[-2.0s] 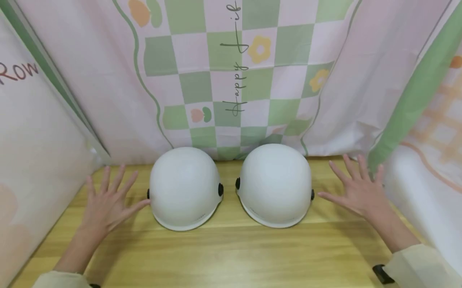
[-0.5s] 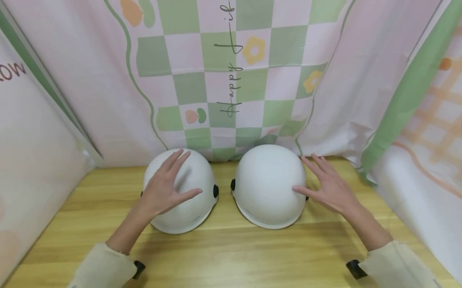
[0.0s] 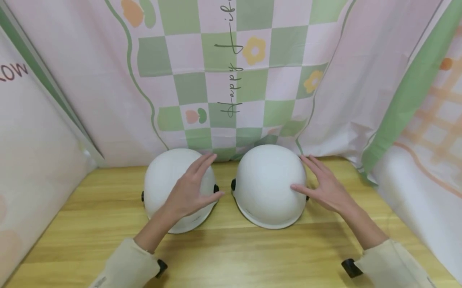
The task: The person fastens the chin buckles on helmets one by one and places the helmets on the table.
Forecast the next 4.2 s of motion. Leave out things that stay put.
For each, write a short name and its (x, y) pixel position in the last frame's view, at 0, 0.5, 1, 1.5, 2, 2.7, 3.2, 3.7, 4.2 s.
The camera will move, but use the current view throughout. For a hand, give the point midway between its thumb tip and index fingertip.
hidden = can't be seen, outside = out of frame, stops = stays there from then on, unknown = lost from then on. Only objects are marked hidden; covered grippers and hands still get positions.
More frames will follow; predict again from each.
left hand: (230, 174) (248, 174) (256, 170) (258, 170) (255, 170) (256, 170) (257, 168) (257, 165) (257, 164)

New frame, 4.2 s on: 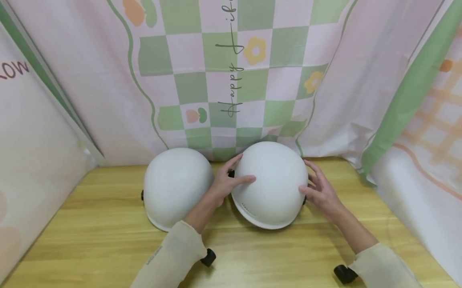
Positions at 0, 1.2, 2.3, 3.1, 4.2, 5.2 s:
white helmet with chin strap: (270, 184) (271, 184) (272, 182) (274, 181) (278, 179) (282, 178)
left hand: (257, 164) (255, 163) (260, 155) (265, 153) (264, 153) (262, 150)
right hand: (311, 173) (310, 168) (313, 171) (316, 172) (311, 165) (310, 159)

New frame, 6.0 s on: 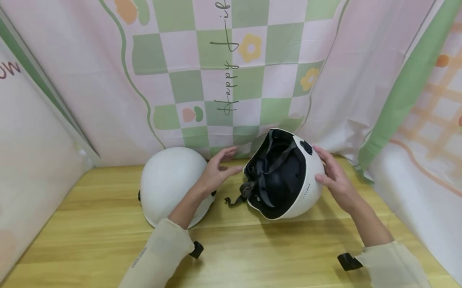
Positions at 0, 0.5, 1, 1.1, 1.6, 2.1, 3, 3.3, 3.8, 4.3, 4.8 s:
left hand: (249, 157) (254, 171) (252, 173) (251, 173) (251, 173) (252, 174) (252, 175) (251, 173) (251, 173) (250, 170) (252, 169)
right hand: (323, 160) (328, 160) (331, 162) (330, 163) (335, 159) (337, 160) (331, 167) (330, 170) (328, 170) (323, 167) (323, 157)

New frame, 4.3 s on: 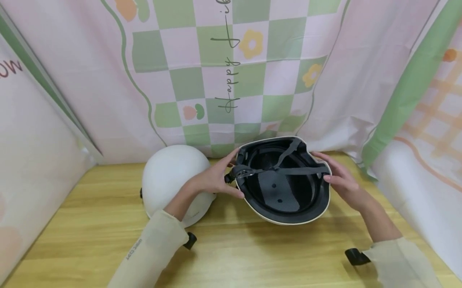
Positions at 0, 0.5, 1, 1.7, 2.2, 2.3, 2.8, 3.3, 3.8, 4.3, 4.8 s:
right hand: (326, 165) (326, 154) (305, 160) (270, 167) (267, 170) (268, 170) (278, 165) (284, 159) (280, 160) (277, 164) (281, 161)

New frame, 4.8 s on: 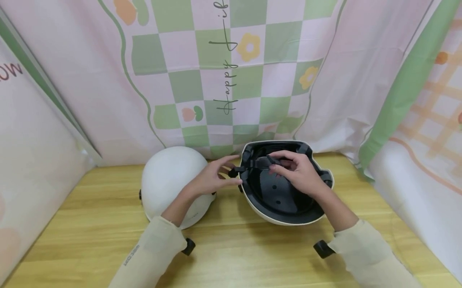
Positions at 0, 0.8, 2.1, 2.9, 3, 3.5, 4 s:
left hand: (249, 167) (246, 172) (245, 172) (242, 166) (241, 165) (237, 163) (235, 156)
right hand: (279, 162) (283, 159) (286, 163) (290, 162) (289, 160) (289, 160) (286, 166)

